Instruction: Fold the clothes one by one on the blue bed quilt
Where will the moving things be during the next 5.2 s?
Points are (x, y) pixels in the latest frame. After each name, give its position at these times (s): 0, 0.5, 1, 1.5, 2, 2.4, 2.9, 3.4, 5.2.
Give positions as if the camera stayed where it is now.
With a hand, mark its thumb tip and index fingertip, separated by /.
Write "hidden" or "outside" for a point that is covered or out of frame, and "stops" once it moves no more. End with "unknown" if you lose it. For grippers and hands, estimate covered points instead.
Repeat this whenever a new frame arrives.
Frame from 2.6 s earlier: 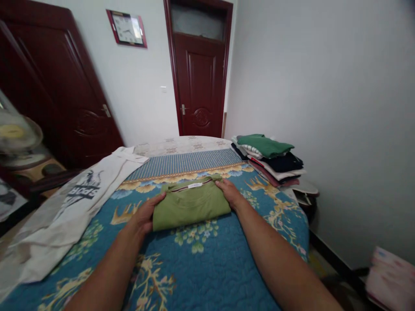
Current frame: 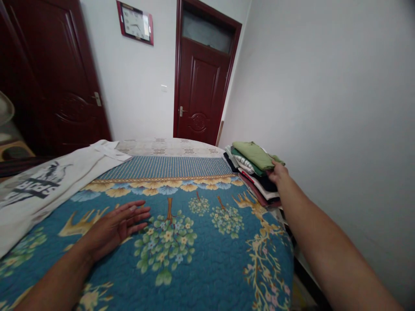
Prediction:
white T-shirt with black print: (45, 186) (45, 186) (45, 186) (38, 195) (41, 201) (77, 199) (93, 194) (99, 193) (189, 197)
left hand: (140, 211)/(144, 202) (138, 210)/(142, 202) (37, 217)/(55, 212) outside/(15, 217) (93, 204)/(104, 201) (146, 217)/(145, 206) (91, 213)/(73, 215) (103, 205)/(108, 212) (119, 188)/(118, 179)
right hand: (270, 162)/(270, 158) (272, 167)/(275, 165) unknown

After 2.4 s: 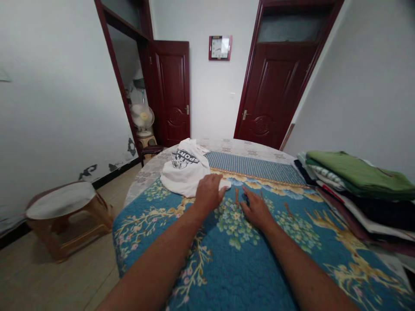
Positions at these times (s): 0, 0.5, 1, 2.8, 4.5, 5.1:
white T-shirt with black print: (188, 168) (190, 168) (195, 168) (253, 191) (231, 188) (232, 190)
left hand: (225, 191)/(223, 183) (192, 178)/(184, 177) (201, 175)/(201, 180) (203, 168)/(202, 162) (245, 203)/(241, 194) (244, 205)/(243, 206)
right hand: (242, 201)/(242, 187) (242, 202)/(240, 192) (242, 201)/(241, 187) (289, 194)/(290, 192) (263, 203)/(261, 198) (248, 204)/(249, 196)

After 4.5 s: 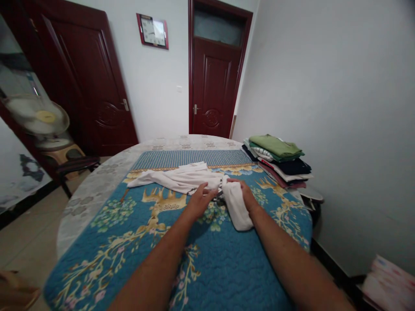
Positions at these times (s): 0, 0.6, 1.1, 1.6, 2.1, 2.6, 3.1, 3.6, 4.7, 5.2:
white T-shirt with black print: (201, 183) (203, 185) (201, 187) (200, 186) (201, 192) (199, 197) (204, 195) (203, 194) (198, 192) (207, 192)
left hand: (217, 192)/(211, 186) (216, 194)/(215, 196) (192, 182)/(192, 180) (195, 183)/(195, 184) (201, 204)/(206, 188) (203, 200)/(205, 197) (197, 208)/(202, 207) (173, 182)/(172, 180) (154, 181)/(142, 175) (192, 216)/(192, 192)
right hand: (230, 187)/(227, 184) (219, 192)/(218, 185) (229, 189)/(228, 185) (213, 220)/(209, 217) (219, 193)/(216, 180) (224, 188)/(223, 176) (235, 179)/(230, 176) (233, 183)/(229, 180) (238, 185)/(230, 181) (239, 179)/(235, 177)

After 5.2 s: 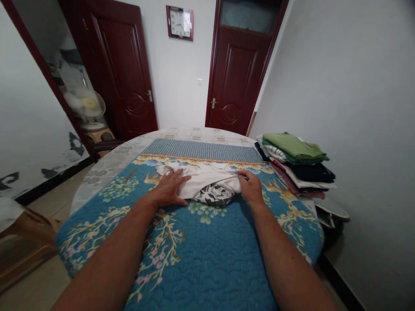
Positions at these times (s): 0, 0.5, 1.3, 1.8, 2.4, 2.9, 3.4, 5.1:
white T-shirt with black print: (204, 183) (198, 183) (200, 185) (197, 185) (191, 179) (195, 181) (196, 177) (186, 176)
left hand: (186, 204)/(190, 181) (161, 163)/(162, 172) (167, 166)/(167, 172) (161, 167)/(160, 171) (208, 183)/(209, 194) (191, 168)/(192, 171) (159, 155)/(157, 156) (145, 160)/(142, 155)
right hand: (240, 175)/(236, 173) (228, 185)/(227, 179) (238, 175)/(236, 177) (234, 179)/(233, 180) (207, 195)/(203, 193) (213, 195)/(207, 184) (241, 175)/(239, 175) (228, 148)/(227, 147)

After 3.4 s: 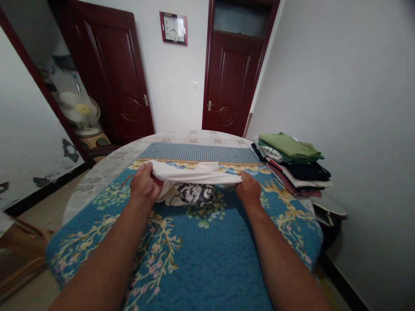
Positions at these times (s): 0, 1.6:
white T-shirt with black print: (193, 181) (183, 180)
left hand: (154, 160)/(153, 161) (140, 165)/(137, 161)
right hand: (239, 177)/(236, 177) (224, 151)/(223, 150)

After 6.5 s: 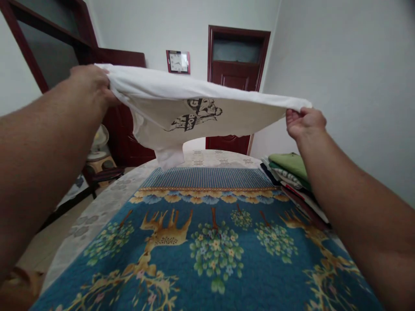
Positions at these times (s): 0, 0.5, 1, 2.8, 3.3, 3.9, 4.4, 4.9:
white T-shirt with black print: (198, 108) (199, 195) (202, 207) (216, 235) (208, 230) (208, 230) (208, 223) (214, 214)
right hand: (300, 112)/(304, 102) (278, 201)/(281, 197) (287, 208)/(292, 204) (308, 238)/(315, 236) (306, 240)/(309, 235) (307, 240)/(312, 237) (310, 230)/(308, 224) (200, 231)/(199, 214)

